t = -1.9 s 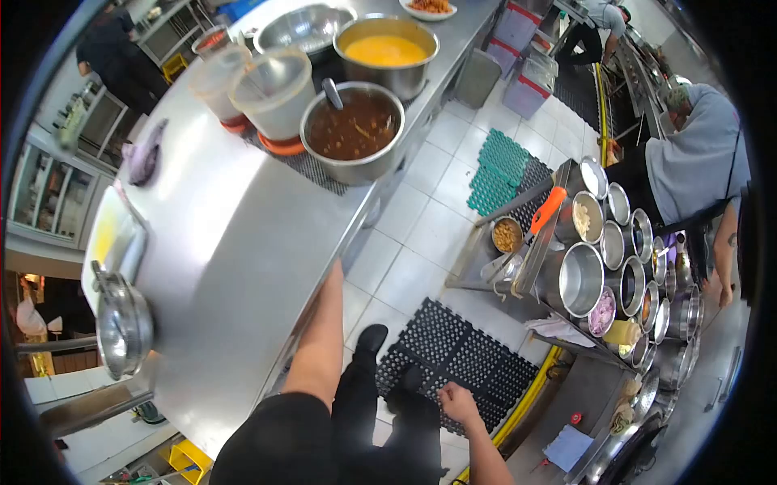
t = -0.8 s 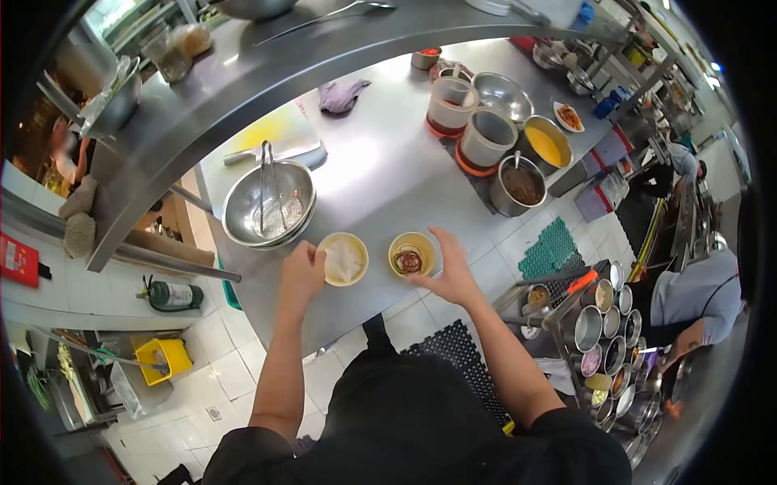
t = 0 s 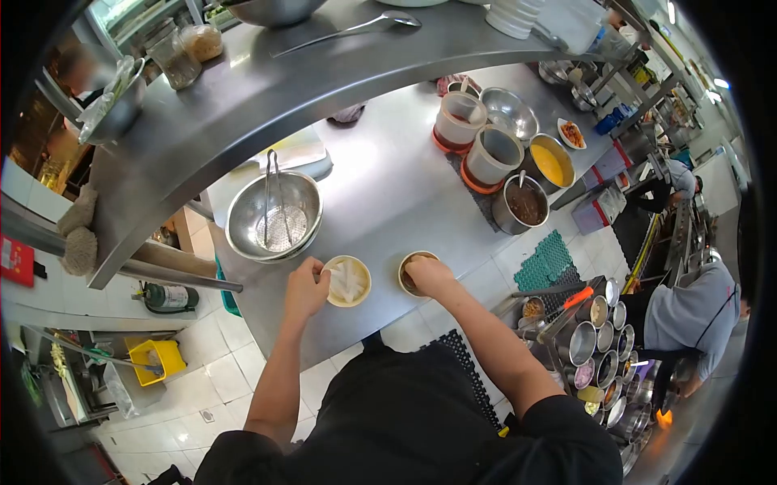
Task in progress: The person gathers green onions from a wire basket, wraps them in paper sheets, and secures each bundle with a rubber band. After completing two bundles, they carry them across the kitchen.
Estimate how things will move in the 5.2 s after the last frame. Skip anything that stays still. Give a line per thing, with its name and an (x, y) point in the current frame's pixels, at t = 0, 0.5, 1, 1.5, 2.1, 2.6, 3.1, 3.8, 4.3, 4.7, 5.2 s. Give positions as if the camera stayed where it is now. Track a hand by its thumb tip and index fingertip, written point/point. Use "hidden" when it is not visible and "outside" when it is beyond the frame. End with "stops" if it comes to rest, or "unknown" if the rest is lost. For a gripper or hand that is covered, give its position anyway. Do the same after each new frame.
paper cup with white plastic inside: (346, 281) (334, 282) (365, 259) (418, 257) (474, 346) (459, 241) hidden hidden hidden hidden hidden
paper cup of rubber bands: (416, 273) (416, 273) (416, 273) (416, 273) (486, 356) (462, 247) hidden hidden hidden hidden hidden
red rubber bands: hidden (414, 279) (415, 276) (463, 279) (496, 367) (478, 408) (318, 430) (151, 448) (134, 477) (97, 458) hidden
left hand: (326, 268)/(321, 268) (315, 269)/(311, 270) (346, 243)/(341, 242) (398, 242)/(394, 238) (468, 329)/(467, 322) (451, 258)/(442, 265) (317, 428)/(315, 420) (152, 453)/(150, 448) (135, 477)/(136, 478) (95, 458)/(94, 455) (90, 441)/(91, 439)
right hand: (412, 275)/(414, 271) (423, 270)/(422, 266) (426, 271)/(430, 270) (473, 268)/(473, 266) (503, 362)/(503, 362) (482, 405)/(483, 406) (318, 428)/(317, 424) (154, 451)/(149, 443) (131, 477)/(132, 476) (86, 414)/(86, 413) (71, 383)/(70, 373)

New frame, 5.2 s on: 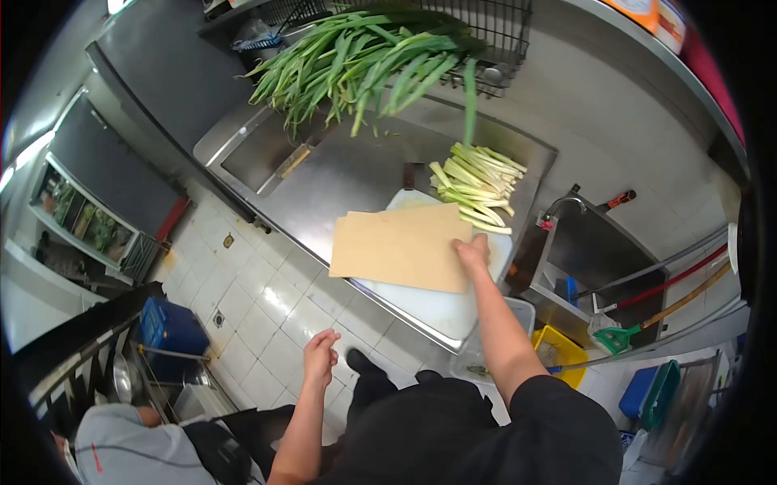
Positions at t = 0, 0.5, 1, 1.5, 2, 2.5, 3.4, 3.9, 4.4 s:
brown paper sheet: (402, 249) (417, 270) (420, 292) (411, 273) (438, 251) (442, 238) (415, 215) stops
brown paper sheet: (340, 240) (340, 240) (340, 240) (394, 205) hidden hidden hidden hidden hidden
bunch of green onions: (395, 58) (395, 58) (395, 58) (395, 58) (395, 58) (395, 58) (395, 58) (407, 58) (412, 68)
left hand: (332, 332)/(331, 327) (339, 265)/(342, 268) (371, 279)/(366, 290) (401, 233)/(409, 229) (436, 196)/(434, 205) (423, 192)/(425, 192) (216, 101)/(225, 86) outside (415, 3)/outside
right hand: (456, 240)/(476, 234) (480, 292)/(485, 284) (409, 345)/(428, 343) (396, 329)/(417, 314) (413, 306)/(416, 307) (405, 312)/(382, 329) (396, 40)/(408, 45) (465, 20)/(478, 45) (447, 26)/(472, 39)

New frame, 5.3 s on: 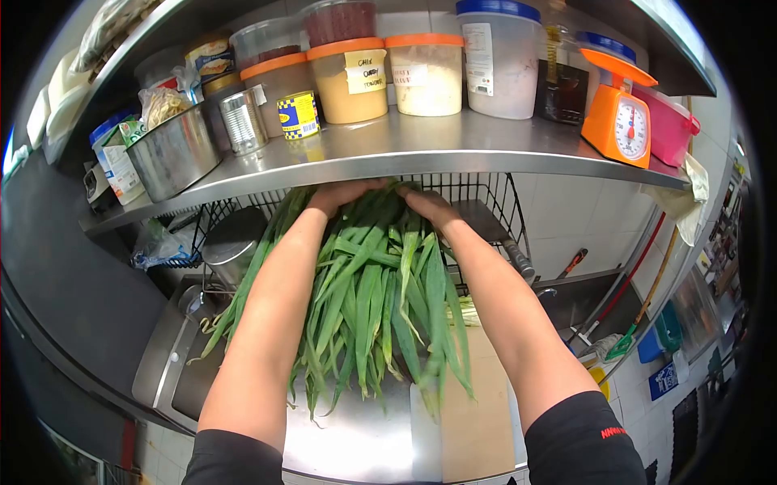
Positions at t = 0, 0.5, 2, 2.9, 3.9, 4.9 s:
bunch of green onions: (376, 273) (379, 278) (381, 280) (432, 279) (368, 278) (367, 276)
left hand: (390, 180)/(375, 166) (386, 181)/(373, 174) (385, 177)/(384, 181) (448, 181)/(405, 164) (401, 180)/(397, 180) (379, 174)/(381, 175)
right hand: (397, 186)/(401, 192) (414, 175)/(399, 176) (397, 170)/(385, 178) (455, 172)/(435, 168) (413, 178)/(397, 176) (406, 166)/(387, 164)

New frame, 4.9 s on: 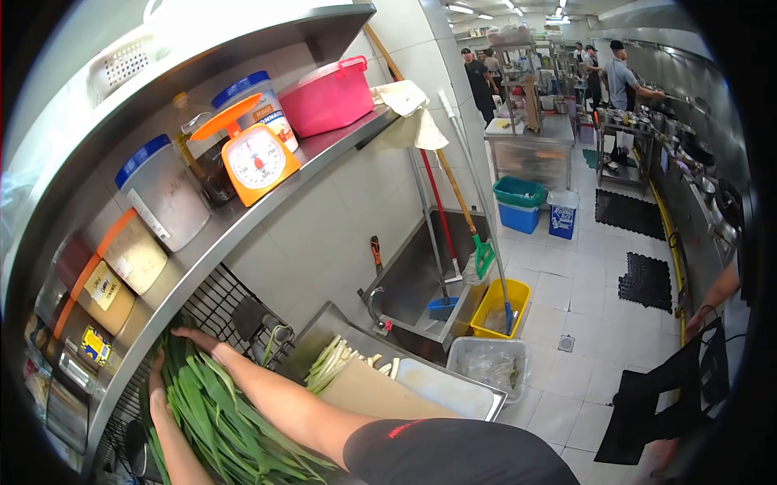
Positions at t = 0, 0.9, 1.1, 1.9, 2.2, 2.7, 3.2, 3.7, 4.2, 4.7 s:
bunch of green onions: (225, 412) (217, 438) (261, 480) outside (396, 468) (413, 451) (416, 452) (409, 451) (404, 459) (402, 454)
left hand: (159, 347)/(166, 342) (174, 386)/(189, 371) (215, 456)/(212, 422) outside (407, 443)/(399, 425) (429, 415)/(427, 401) (422, 406)/(412, 398) (392, 404)/(391, 408) (305, 474)/(299, 468) (426, 469)/(408, 461)
right hand: (170, 326)/(163, 332) (193, 369)/(200, 354) (224, 454)/(223, 407) outside/(377, 479) (410, 446)/(416, 429) (426, 423)/(449, 417) (428, 439)/(430, 446) (432, 447)/(438, 459) (441, 453)/(444, 459) (442, 455)/(467, 462)

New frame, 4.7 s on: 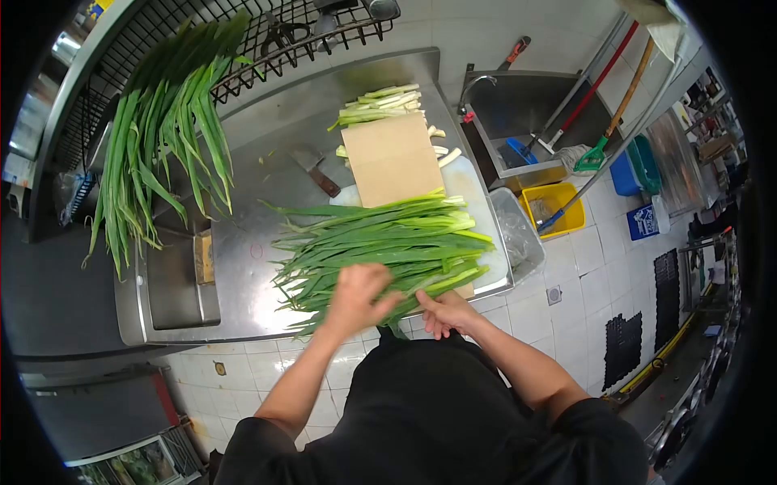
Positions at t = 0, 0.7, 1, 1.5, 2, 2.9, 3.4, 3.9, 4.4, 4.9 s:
brown paper sheet: (393, 167) (393, 167) (393, 167) (393, 167) (395, 166) (391, 162) (393, 163) (395, 177) (402, 192) (402, 191)
bunch of green onions: (382, 252) (388, 247) (391, 250) (391, 251) (387, 249) (371, 235) (377, 237) (370, 235) (371, 237) (371, 243)
left hand: (395, 293)/(386, 270) (414, 301)/(404, 257) (411, 300)/(404, 257) (406, 299)/(403, 257) (416, 303)/(407, 256) (399, 252)/(390, 233) (413, 198)/(419, 186) (406, 202)/(407, 194) (387, 190)/(387, 189) (428, 227)/(414, 218)
right hand: (417, 289)/(426, 316) (442, 284)/(443, 279) (561, 232)/(563, 232) (486, 290)/(482, 281) (451, 290)/(448, 282) (426, 263)/(402, 214) (425, 255)/(410, 210) (424, 250)/(408, 185) (424, 249)/(414, 207) (427, 260)/(419, 227)

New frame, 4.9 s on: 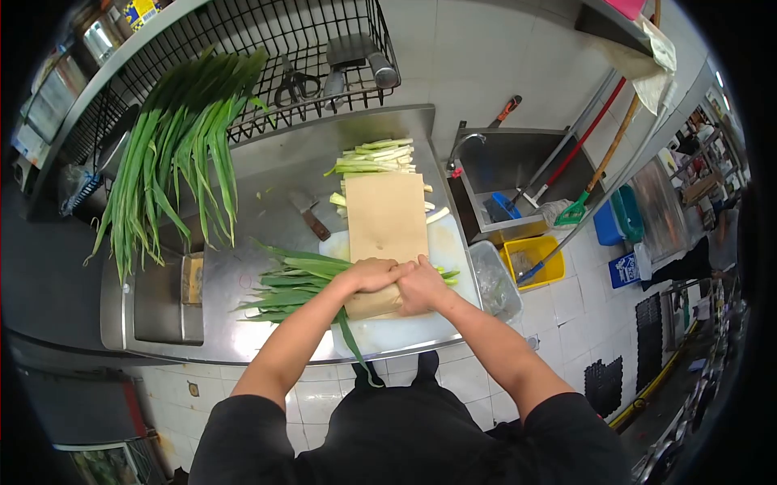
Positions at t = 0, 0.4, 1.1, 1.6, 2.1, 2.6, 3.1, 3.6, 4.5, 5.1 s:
brown paper sheet: (387, 240) (391, 262) (391, 258) (386, 271) stops
bunch of green onions: (354, 286) (357, 315) (350, 300) (346, 296) (344, 291) (343, 282) (343, 277) (345, 278) (346, 266) (344, 273)
left hand: (409, 276)/(396, 266) (391, 334)/(387, 293) (384, 322)/(389, 279) (304, 294)/(331, 253) (348, 317)/(344, 329) (347, 251)/(327, 284) (337, 272)/(323, 278) (322, 255)/(329, 257) (303, 259)/(342, 243) (319, 266)/(331, 262)
right hand: (406, 306)/(400, 275) (406, 330)/(404, 294) (402, 321)/(400, 280) (406, 308)/(396, 273) (403, 307)/(379, 268) (402, 305)/(381, 269) (403, 306)/(381, 273) (406, 307)/(380, 274) (404, 306)/(381, 269) (402, 306)/(382, 262)

